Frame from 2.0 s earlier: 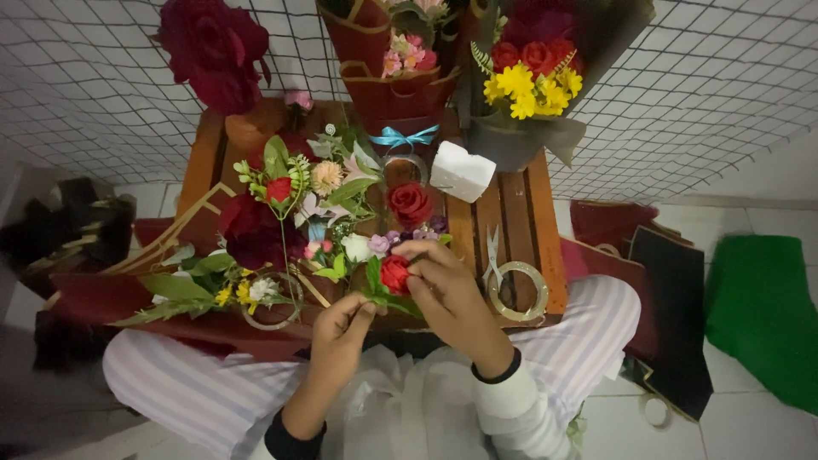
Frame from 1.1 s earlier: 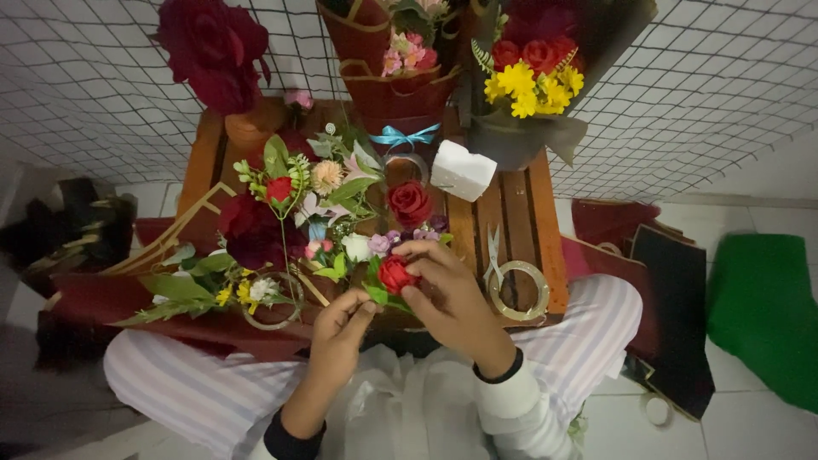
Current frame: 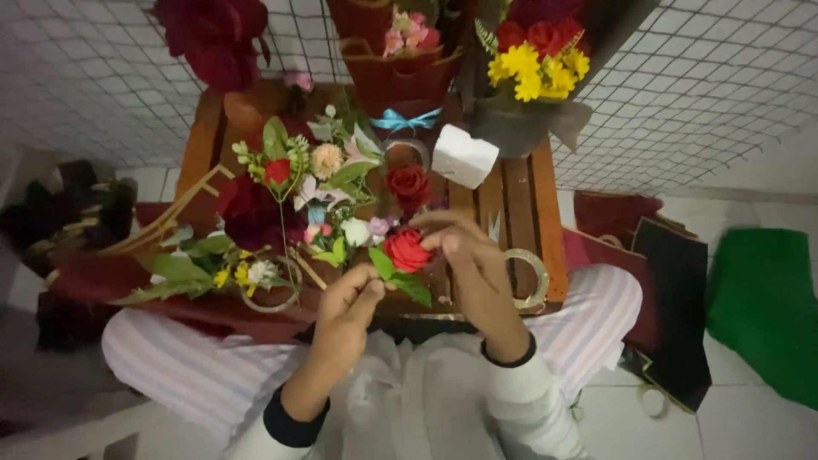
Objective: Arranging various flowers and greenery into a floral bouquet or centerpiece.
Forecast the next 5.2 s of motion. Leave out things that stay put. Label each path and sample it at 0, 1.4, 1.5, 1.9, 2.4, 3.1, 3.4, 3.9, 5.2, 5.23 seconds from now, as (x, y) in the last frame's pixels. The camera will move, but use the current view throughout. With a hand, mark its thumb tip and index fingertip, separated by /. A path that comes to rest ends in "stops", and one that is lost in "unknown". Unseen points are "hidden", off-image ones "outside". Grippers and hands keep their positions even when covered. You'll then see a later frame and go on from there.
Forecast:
red artificial rose with green leaves: (404, 254) (397, 269) (396, 272) (400, 273) (401, 268) (404, 262) (408, 260) (404, 254) (408, 266) (409, 267)
left hand: (379, 284)/(388, 288) (374, 294)/(356, 324) (374, 293)/(360, 323) (374, 305)/(372, 319) (374, 299)/(372, 314) (377, 296)/(384, 288) (383, 293)/(381, 309) (378, 290)/(383, 293) (385, 297)/(388, 287) (385, 297)/(389, 288)
right hand: (447, 240)/(419, 250) (401, 269)/(406, 280) (400, 274)/(409, 286) (406, 277)/(413, 284) (406, 279)/(412, 277) (402, 283)/(413, 267) (393, 286)/(412, 269) (394, 277)/(404, 263) (414, 261)/(420, 277) (416, 258)/(421, 276)

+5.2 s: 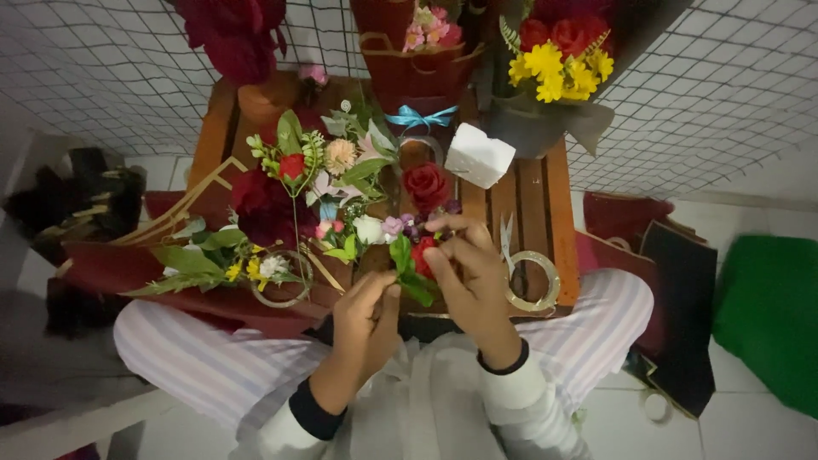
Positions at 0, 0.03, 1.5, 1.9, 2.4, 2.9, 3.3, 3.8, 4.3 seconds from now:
left hand: (397, 289)/(401, 279) (397, 290)/(402, 281) (384, 284)/(398, 274) (377, 282)/(391, 272) (377, 283)/(392, 273) (385, 284)/(402, 279) (392, 281)/(405, 292) (397, 292)/(398, 278) (394, 308)/(391, 314)
right hand: (429, 254)/(435, 271) (431, 252)/(435, 270) (444, 244)/(416, 273) (407, 282)/(429, 265) (424, 257)/(430, 274) (443, 240)/(437, 280) (461, 240)/(432, 269) (434, 269)/(439, 271) (440, 272)/(434, 281)

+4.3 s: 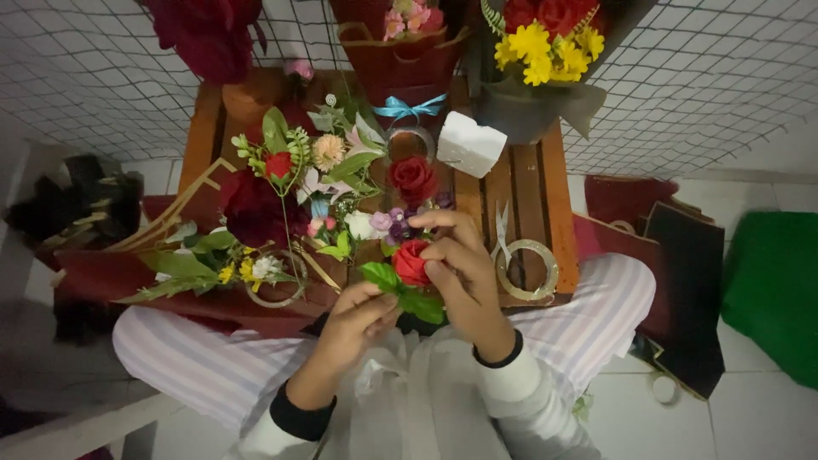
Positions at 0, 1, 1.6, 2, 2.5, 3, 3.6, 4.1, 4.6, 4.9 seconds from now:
left hand: (387, 303)/(384, 309) (389, 296)/(393, 290) (382, 290)/(383, 283) (381, 292)/(388, 285) (395, 292)/(393, 300) (401, 299)/(389, 301) (393, 291)/(391, 306) (397, 296)/(404, 307) (392, 300)/(399, 310) (390, 303)/(397, 308)
right hand: (426, 265)/(421, 274) (424, 262)/(418, 277) (429, 269)/(423, 265) (420, 264)/(427, 269) (408, 292)/(423, 257) (423, 252)/(438, 287) (400, 285)/(418, 273) (435, 242)/(429, 267) (424, 259)/(433, 272) (447, 242)/(424, 256)

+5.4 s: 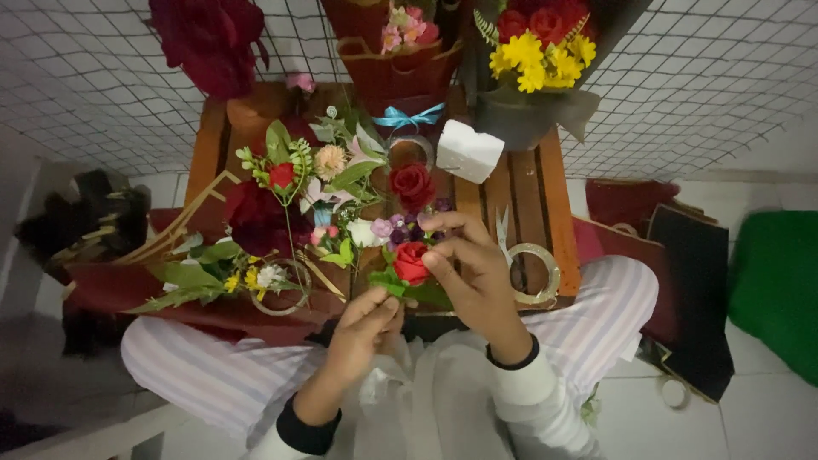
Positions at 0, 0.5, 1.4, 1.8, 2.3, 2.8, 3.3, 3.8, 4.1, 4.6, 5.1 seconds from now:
red artificial rose with green leaves: (409, 267) (414, 277) (410, 283) (414, 281) (395, 275) (405, 288) (402, 278) (409, 271) stops
left hand: (391, 303)/(409, 308) (392, 313)/(387, 328) (378, 312)/(383, 312) (382, 312)/(381, 329) (370, 312)/(370, 319) (381, 330)/(397, 326) (380, 318)/(403, 314) (388, 305)/(408, 313) (382, 303)/(404, 309) (387, 310)/(381, 325) (388, 306)/(408, 316)
right hand: (425, 260)/(426, 272) (432, 258)/(431, 276) (424, 279)/(431, 298) (430, 269)/(433, 284) (408, 306)/(410, 271) (411, 289)/(423, 301) (402, 305)/(417, 276) (427, 259)/(426, 281) (417, 282)/(419, 278) (404, 294)/(408, 279) (425, 261)/(414, 276)

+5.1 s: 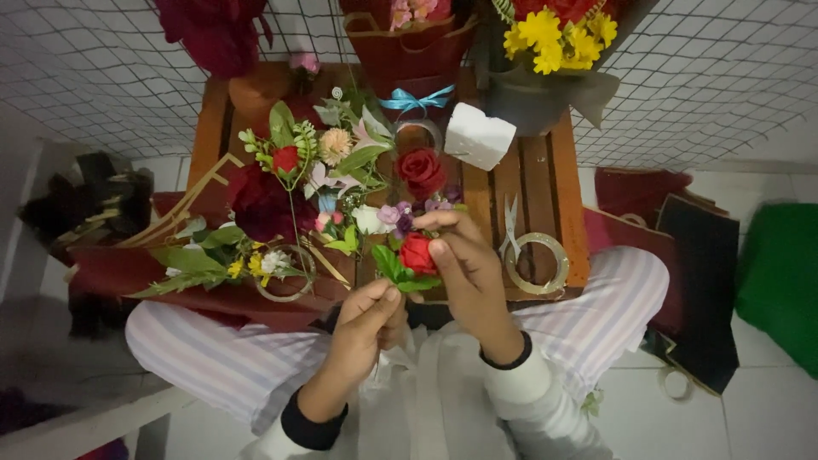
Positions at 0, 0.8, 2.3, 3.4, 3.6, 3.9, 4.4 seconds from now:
left hand: (393, 291)/(413, 302) (389, 290)/(395, 291) (375, 288)/(396, 288) (376, 301)/(390, 280) (379, 298)/(397, 287) (384, 285)/(401, 293) (383, 285)/(400, 301)
right hand: (432, 246)/(420, 261) (412, 265)/(427, 274) (426, 245)/(428, 275) (399, 277)/(426, 276) (428, 256)/(428, 276) (394, 284)/(415, 263) (433, 253)/(424, 279)

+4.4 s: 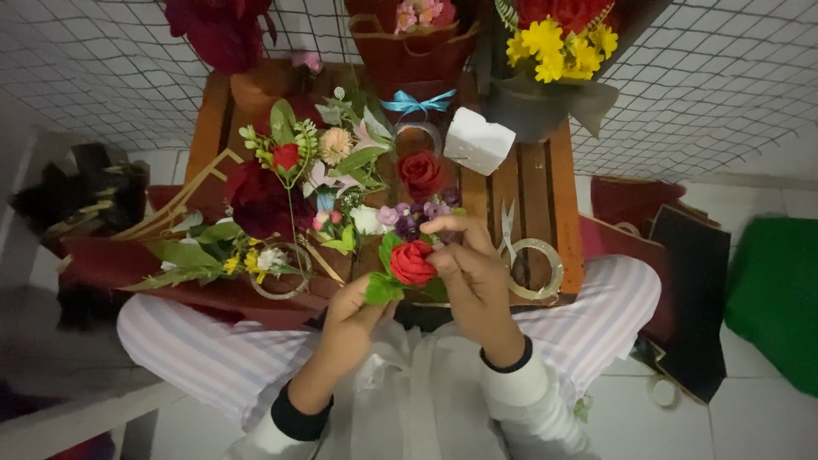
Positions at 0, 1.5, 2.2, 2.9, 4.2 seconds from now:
left hand: (384, 285)/(400, 301) (379, 286)/(384, 297) (376, 294)/(372, 305) (365, 284)/(388, 280) (378, 277)/(379, 266)
right hand: (438, 254)/(427, 279) (411, 278)/(416, 257) (439, 269)/(442, 245) (390, 288)/(413, 261) (377, 279)/(408, 276)

